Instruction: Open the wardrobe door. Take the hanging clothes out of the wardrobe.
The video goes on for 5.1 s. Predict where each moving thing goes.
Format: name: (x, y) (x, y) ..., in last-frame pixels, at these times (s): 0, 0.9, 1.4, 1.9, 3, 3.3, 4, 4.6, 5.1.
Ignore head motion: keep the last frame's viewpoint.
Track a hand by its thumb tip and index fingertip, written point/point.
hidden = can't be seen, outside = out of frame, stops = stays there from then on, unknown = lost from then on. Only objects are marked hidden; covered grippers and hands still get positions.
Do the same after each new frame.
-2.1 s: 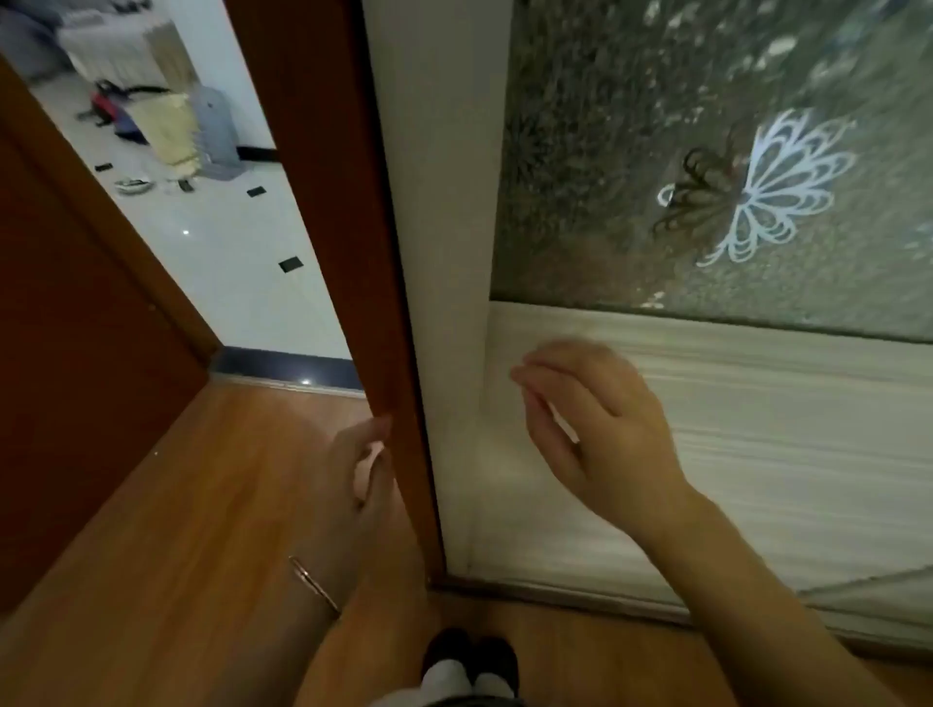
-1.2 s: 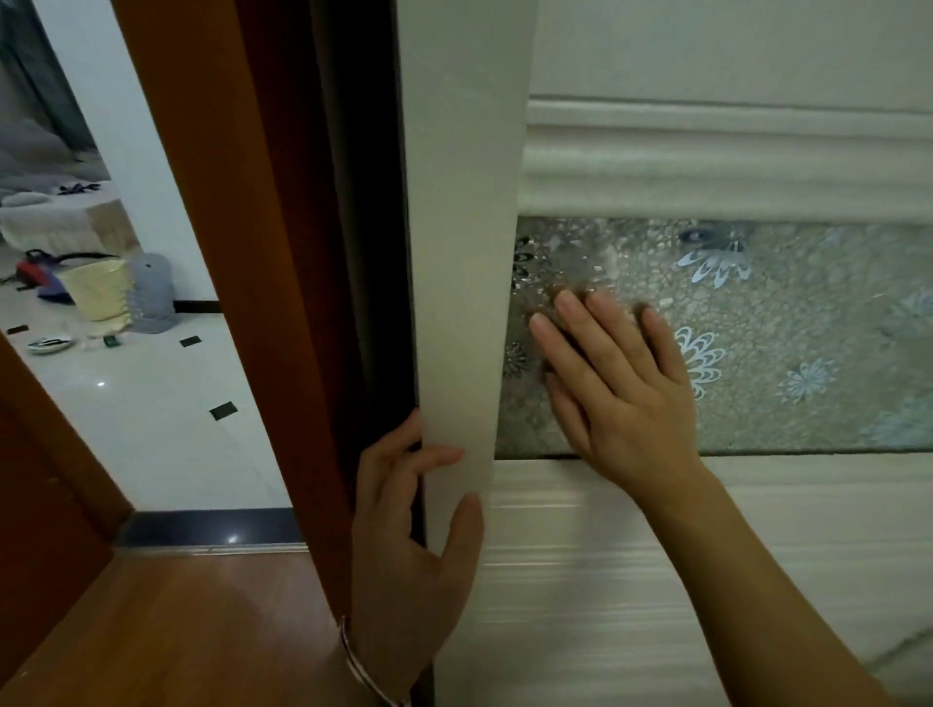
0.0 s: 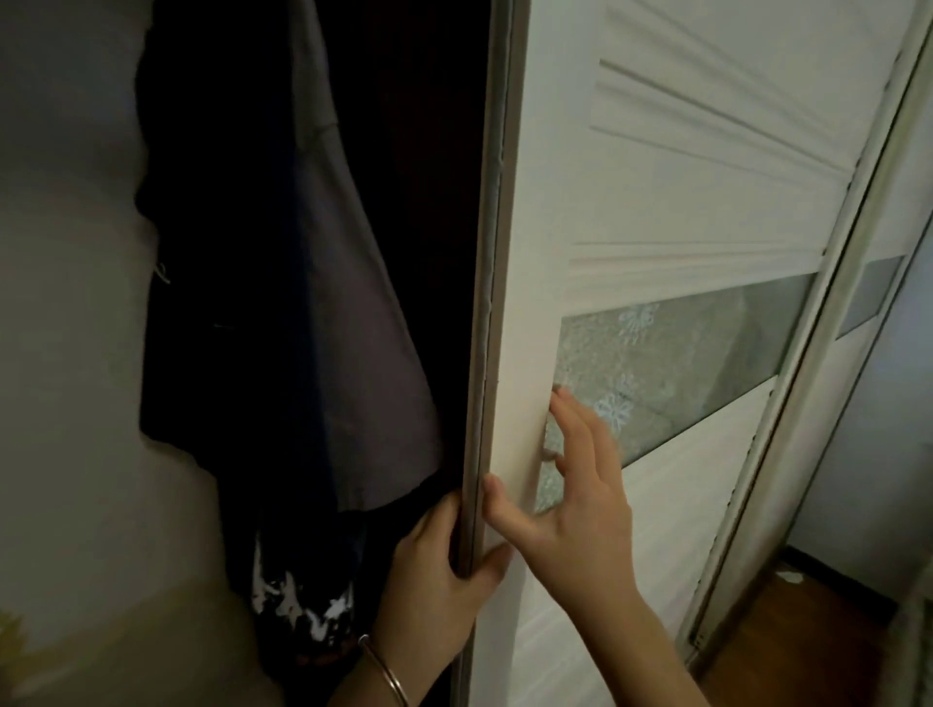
white sliding wardrobe door: (678, 364) (753, 329) (699, 371) stops
gray T-shirt and dark shorts on hangers: (299, 335) (299, 335) (299, 335) (299, 335) (260, 234) (234, 217) outside hidden hidden
left hand: (527, 554)/(502, 478) (648, 464)/(623, 437) (561, 447)/(581, 441) outside outside outside outside unknown
right hand: (487, 474)/(543, 389) (625, 412)/(664, 350) (573, 378)/(564, 349) outside outside outside outside unknown

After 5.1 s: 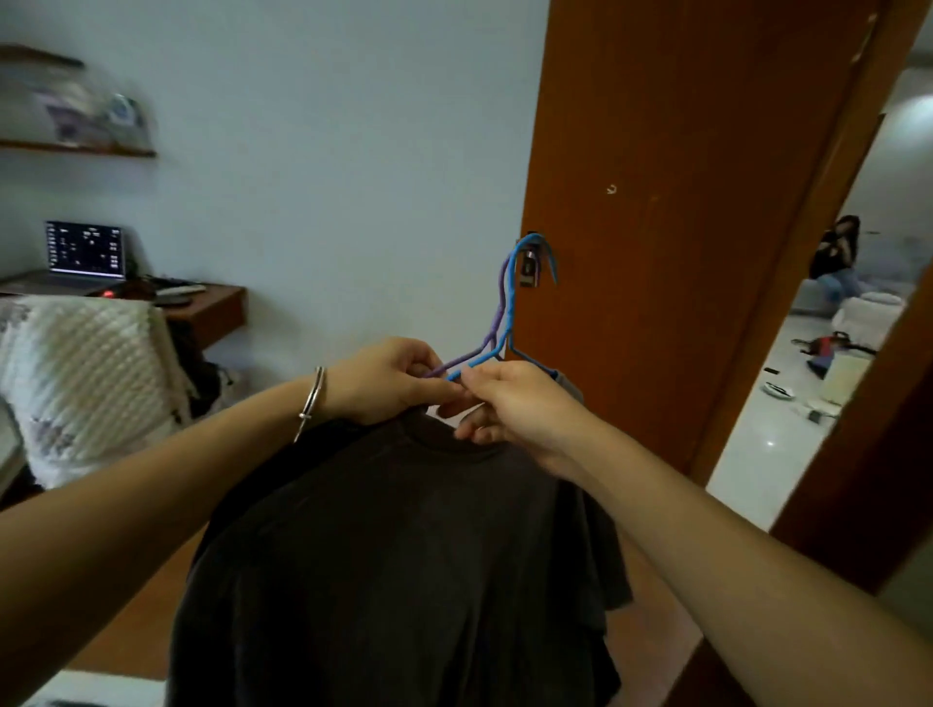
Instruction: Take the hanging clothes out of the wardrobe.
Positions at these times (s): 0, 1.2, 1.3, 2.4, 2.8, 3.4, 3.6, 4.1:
gray T-shirt and dark shorts on hangers: (408, 568) (334, 378) (305, 379) outside outside outside outside outside
left hand: (467, 390)/(450, 392) (279, 254)/(274, 258) (236, 263)/(226, 267) outside outside outside unknown
right hand: (461, 367)/(438, 380) (301, 237)/(299, 241) (263, 242)/(259, 246) outside outside outside outside unknown

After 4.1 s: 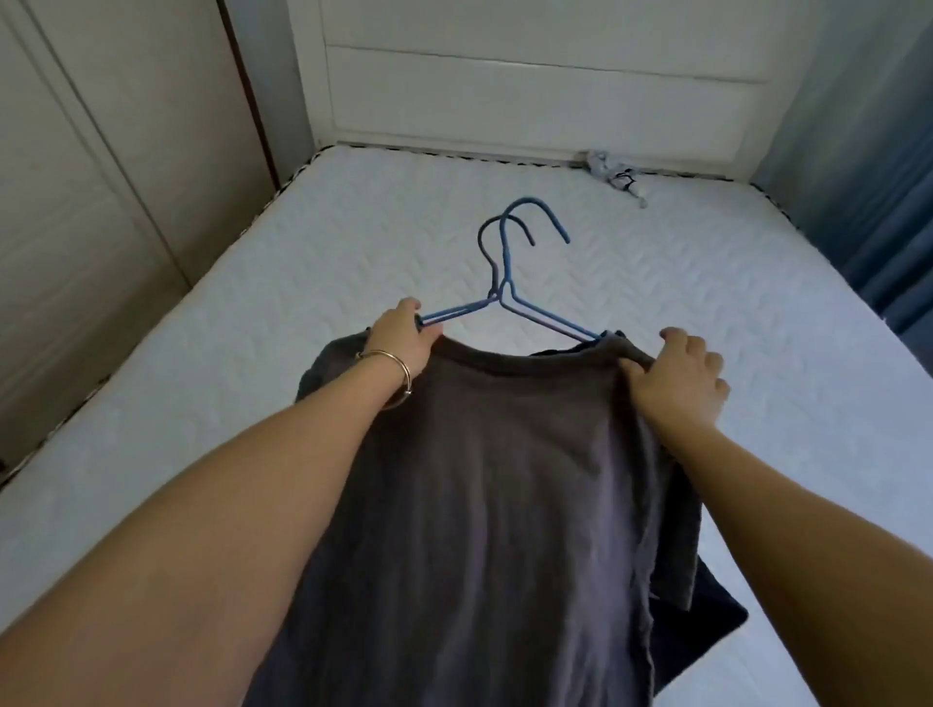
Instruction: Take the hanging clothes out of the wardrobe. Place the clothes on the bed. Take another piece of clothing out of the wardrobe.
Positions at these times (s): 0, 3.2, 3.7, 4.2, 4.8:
right hand: (628, 359)/(658, 337) outside outside outside unknown

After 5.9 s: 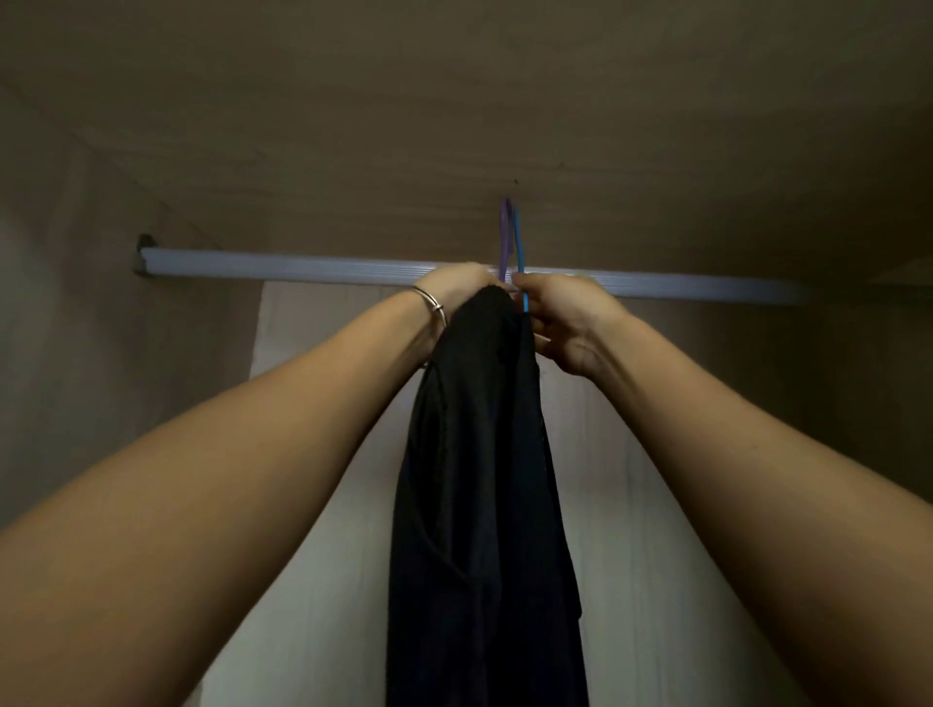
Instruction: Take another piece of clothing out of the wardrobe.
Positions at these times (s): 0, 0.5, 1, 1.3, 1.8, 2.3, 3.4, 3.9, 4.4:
black Li-Ning T-shirt on blue hanger: (542, 510) (441, 625) outside hidden hidden hidden hidden hidden hidden
black pants on purple hanger: (449, 510) (278, 626) hidden hidden hidden hidden hidden hidden hidden
left hand: (505, 290)/(522, 305) (396, 361)/(406, 378) outside unknown
right hand: (510, 280)/(500, 288) (398, 338)/(362, 392) outside/(66, 686) unknown

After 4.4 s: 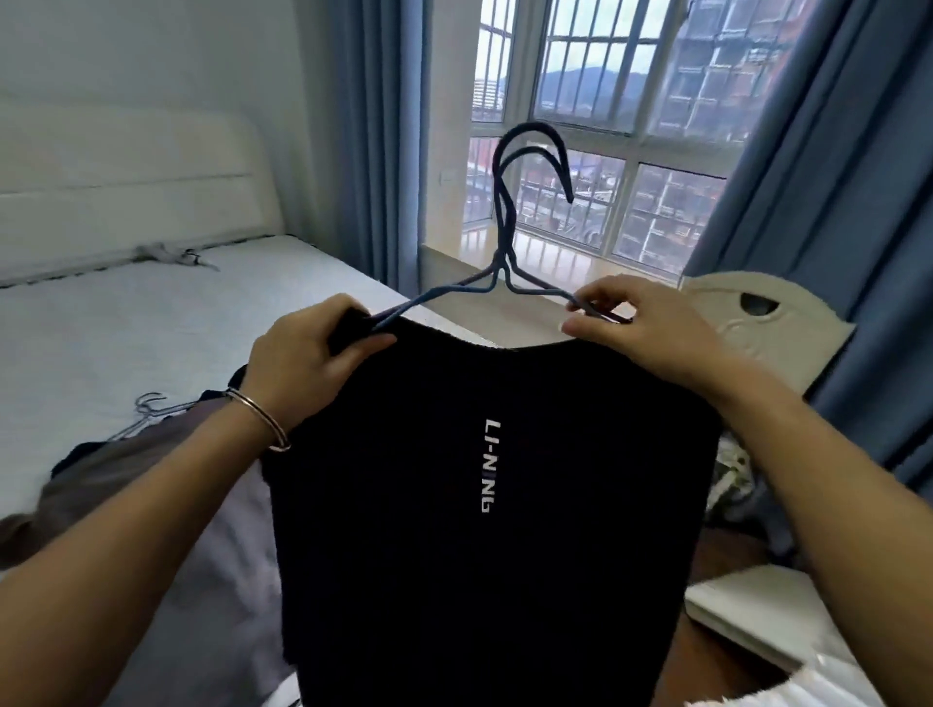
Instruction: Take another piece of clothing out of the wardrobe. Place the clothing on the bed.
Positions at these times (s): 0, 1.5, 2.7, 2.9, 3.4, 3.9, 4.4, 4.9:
black Li-Ning T-shirt on blue hanger: (488, 525) (377, 385) (365, 445) (365, 445) (365, 445) (365, 445) (365, 445) (357, 447)
black pants on purple hanger: (306, 583) (291, 515) (461, 443) stops
left hand: (398, 332)/(368, 318) (301, 319)/(283, 322) (334, 442)/(328, 445) (357, 465)/(354, 470) (400, 577)/(402, 577) (272, 516)/(276, 514) (290, 409)/(271, 404) (297, 420)/(285, 423)
right hand: (558, 322)/(562, 306) (387, 302)/(386, 295) (408, 401)/(406, 406) (437, 410)/(435, 416) (488, 462)/(492, 471) (399, 460)/(396, 461) (332, 393)/(330, 396) (317, 370)/(310, 362)

